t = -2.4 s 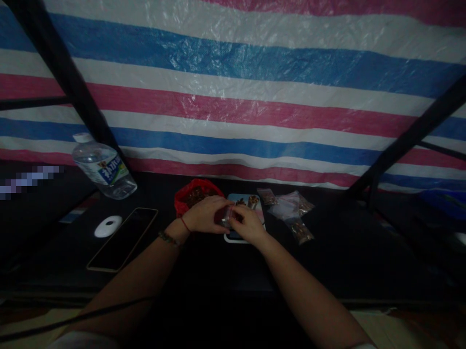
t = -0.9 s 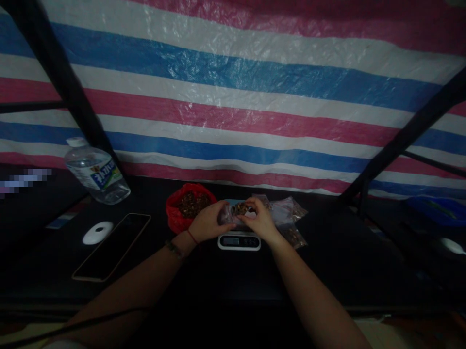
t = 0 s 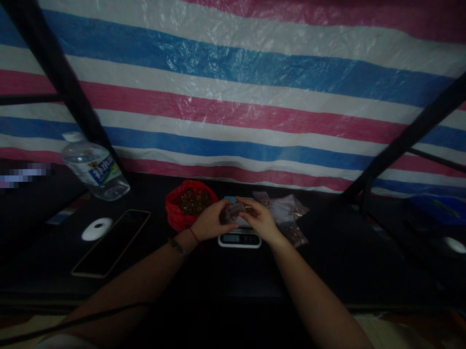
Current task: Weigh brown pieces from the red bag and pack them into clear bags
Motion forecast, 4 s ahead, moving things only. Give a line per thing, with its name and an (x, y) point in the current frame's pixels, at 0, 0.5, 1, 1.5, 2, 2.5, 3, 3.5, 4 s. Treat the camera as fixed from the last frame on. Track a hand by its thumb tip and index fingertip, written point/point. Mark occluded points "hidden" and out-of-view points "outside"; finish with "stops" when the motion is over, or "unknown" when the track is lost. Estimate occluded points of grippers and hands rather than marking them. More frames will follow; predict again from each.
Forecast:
small clear zip bag: (237, 213) (250, 203) (254, 201) (245, 194) (248, 203) (246, 209) (244, 208) (246, 204) (250, 204)
bunch of brown pieces: (237, 209) (235, 208) (235, 208) (235, 207) (236, 208) (238, 209) (238, 208) (238, 203) (247, 204)
left hand: (237, 227)/(234, 207) (226, 215)/(225, 206) (225, 216)/(226, 208) (230, 214)/(230, 207) (235, 218)/(234, 208) (234, 214)/(235, 209) (233, 211)/(234, 210) (234, 200)/(235, 197) (230, 214)/(229, 206)
right hand: (239, 214)/(237, 200) (247, 209)/(246, 194) (254, 206)/(252, 194) (247, 198)/(240, 191) (254, 206)/(248, 198) (247, 215)/(244, 206) (241, 214)/(240, 205) (244, 210)/(244, 198) (252, 206)/(248, 196)

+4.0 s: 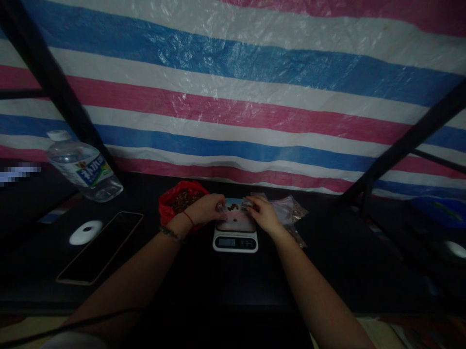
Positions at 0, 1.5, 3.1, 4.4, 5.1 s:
small clear zip bag: (247, 207) (242, 202) (251, 201) (268, 194) (254, 202)
bunch of brown pieces: (244, 207) (242, 203) (251, 203) (269, 196) (254, 204)
left hand: (226, 217)/(225, 209) (234, 201)/(229, 198) unknown
right hand: (249, 208)/(245, 198) (240, 210)/(239, 198) (245, 207)/(249, 196) (263, 197)/(273, 182) (248, 205)/(253, 191)

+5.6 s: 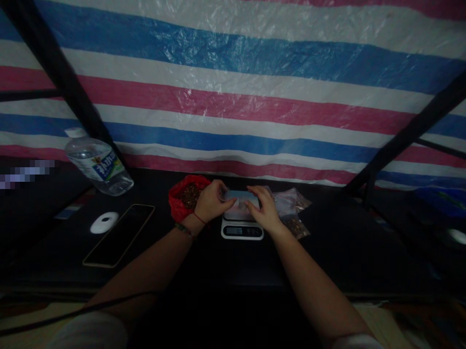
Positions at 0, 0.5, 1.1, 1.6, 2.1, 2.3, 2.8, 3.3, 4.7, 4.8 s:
small clear zip bag: (244, 202) (239, 205) (244, 205) (242, 205) (243, 209) stops
bunch of brown pieces: (249, 201) (236, 208) (244, 208) (242, 207) (244, 213) (242, 213) (244, 211) (243, 216) (243, 212) (244, 212)
left hand: (234, 198)/(226, 190) (243, 224)/(241, 193) (247, 215)/(245, 208) (247, 215)/(246, 210) (243, 203)/(242, 202) (239, 199)/(237, 200) (239, 198)/(237, 199) (241, 203)/(242, 203) (239, 201)/(238, 202) (239, 200)/(238, 201)
right hand: (246, 202)/(245, 188) (246, 206)/(244, 207) (251, 196)/(252, 198) (251, 197)/(253, 192) (248, 201)/(248, 199) (248, 200)/(248, 199) (251, 199)/(252, 201) (245, 203)/(244, 204) (250, 200)/(244, 201) (252, 199)/(248, 201)

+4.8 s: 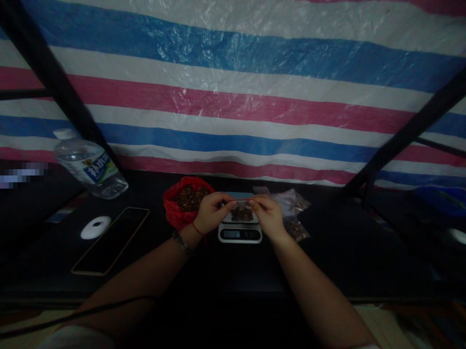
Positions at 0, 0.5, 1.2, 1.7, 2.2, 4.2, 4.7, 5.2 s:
small clear zip bag: (242, 211) (260, 186) (265, 192) stops
red plastic bag of brown pieces: (189, 200) (189, 200) (191, 202) (190, 203) (190, 204) (199, 205) stops
bunch of brown pieces: (242, 214) (257, 192) (265, 194) stops
left hand: (235, 203)/(234, 204) (209, 175)/(211, 172) (177, 181)/(175, 186) (181, 185)/(182, 186) (177, 180)/(182, 182) (182, 193)/(186, 189) (175, 191)/(182, 191) (170, 189)/(180, 190)
right hand: (249, 201)/(245, 204) (264, 188)/(263, 186) (241, 210)/(238, 196) (210, 202)/(205, 198) (198, 207)/(194, 199) (189, 208)/(188, 208) (189, 212)/(179, 205) (189, 210)/(184, 200)

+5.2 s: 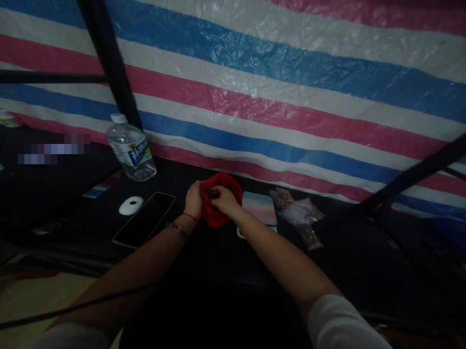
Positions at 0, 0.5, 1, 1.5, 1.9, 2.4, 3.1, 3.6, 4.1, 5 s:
bunch of brown pieces: (213, 194) (214, 193) (223, 191) (257, 197) (263, 201) stops
left hand: (199, 181)/(207, 182) (202, 180)/(211, 181) (197, 180)/(207, 180) (197, 179)/(198, 177) (218, 220)/(219, 221) (204, 222)/(205, 220) (210, 221)/(208, 221) (228, 197)/(231, 194) (225, 190)/(223, 187) (216, 196)/(217, 192)
right hand: (212, 202)/(208, 193) (212, 201)/(207, 191) (218, 198)/(220, 188) (253, 203)/(255, 194) (261, 208)/(264, 197) (281, 196)/(283, 185) (285, 200)/(285, 190) (298, 198)/(295, 192) (292, 200)/(288, 197) (287, 201)/(283, 199)

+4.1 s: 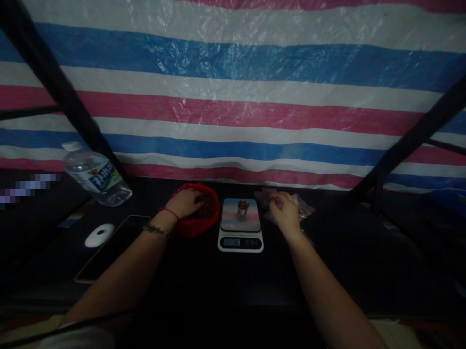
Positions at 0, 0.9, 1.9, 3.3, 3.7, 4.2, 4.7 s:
bunch of brown pieces: hidden (196, 204) (193, 206) (231, 216) stops
left hand: (204, 202)/(204, 198) (196, 210)/(198, 205) (192, 208)/(196, 207) (231, 211)/(232, 204) (211, 233)/(210, 234) (203, 203)/(202, 205) (227, 226)/(226, 224)

